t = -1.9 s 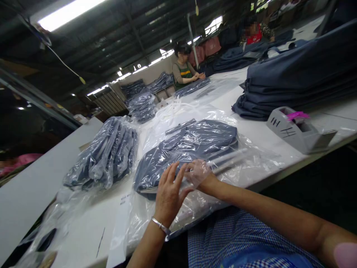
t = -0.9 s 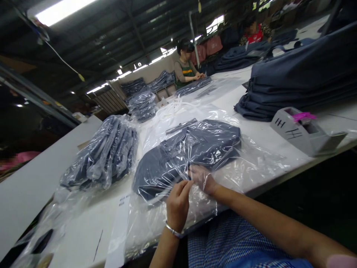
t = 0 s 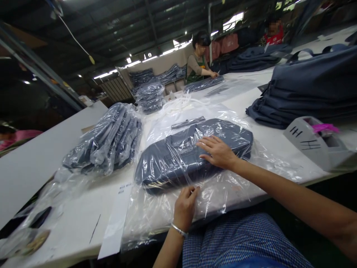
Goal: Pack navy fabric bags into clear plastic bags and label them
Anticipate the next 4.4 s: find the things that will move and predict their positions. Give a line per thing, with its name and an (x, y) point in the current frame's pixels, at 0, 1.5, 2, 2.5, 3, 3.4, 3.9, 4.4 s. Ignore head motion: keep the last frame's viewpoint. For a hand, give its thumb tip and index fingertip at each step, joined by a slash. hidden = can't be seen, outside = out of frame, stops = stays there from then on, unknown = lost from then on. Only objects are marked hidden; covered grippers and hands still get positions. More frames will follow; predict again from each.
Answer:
clear plastic bag: (196, 167) (192, 168) (193, 168) (193, 168) (195, 168) (192, 159) (197, 156) (202, 153)
left hand: (194, 197)/(200, 189) (178, 185)/(172, 170) (179, 186)/(172, 170) (179, 187)/(172, 171) (179, 187)/(172, 171) (178, 187)/(172, 172) (174, 199)/(171, 186) (148, 190)/(152, 184)
right hand: (201, 157)/(197, 146) (251, 209)/(242, 195) (255, 203)/(247, 203) (246, 202)/(239, 198) (246, 198)/(235, 195) (215, 155)/(214, 156) (210, 153)/(211, 156) (210, 153)/(212, 156)

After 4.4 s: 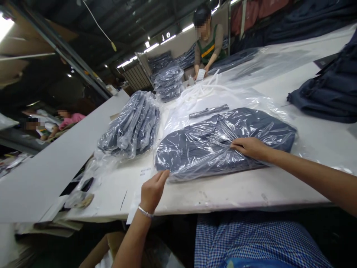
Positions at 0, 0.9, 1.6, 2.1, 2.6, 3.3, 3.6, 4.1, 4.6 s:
clear plastic bag: (223, 146) (220, 146) (221, 145) (217, 146) (208, 148) (206, 146) (204, 145) stops
left hand: (166, 177)/(169, 171) (159, 154)/(162, 159) (161, 155)/(161, 158) (166, 154)/(168, 151) (193, 165)/(192, 155) (189, 167)/(193, 161) (190, 167)/(193, 158) (190, 167)/(193, 158) (191, 165)/(190, 155)
right hand: (232, 147)/(234, 149) (229, 147)/(234, 150) (228, 147)/(234, 150) (229, 147)/(234, 149) (253, 136)/(248, 134) (336, 123)/(327, 125) (307, 113)/(303, 126) (308, 121)/(305, 112) (260, 135)/(262, 136)

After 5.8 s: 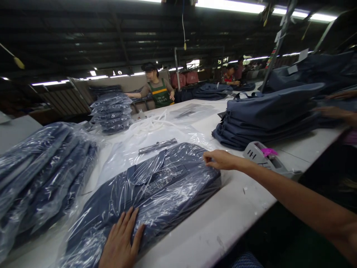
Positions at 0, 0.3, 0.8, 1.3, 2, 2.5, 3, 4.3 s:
navy fabric bag: (152, 194) (152, 194) (152, 194) (155, 193) (172, 230) (176, 232) (176, 227) (173, 238)
clear plastic bag: (152, 194) (152, 194) (152, 193) (154, 192) (166, 214) (165, 221) (168, 223) (174, 226)
left hand: (140, 229)/(136, 209) (140, 230)/(136, 211) (140, 228)/(136, 209) (139, 229)/(139, 212) (139, 259)/(142, 234) outside/(139, 241) unknown
right hand: (208, 165)/(207, 163) (208, 165)/(206, 161) (202, 161)/(200, 151) (198, 201)/(186, 193) (209, 232)/(197, 224) (247, 204)/(238, 188) (239, 186)/(240, 187) (217, 206)/(204, 201)

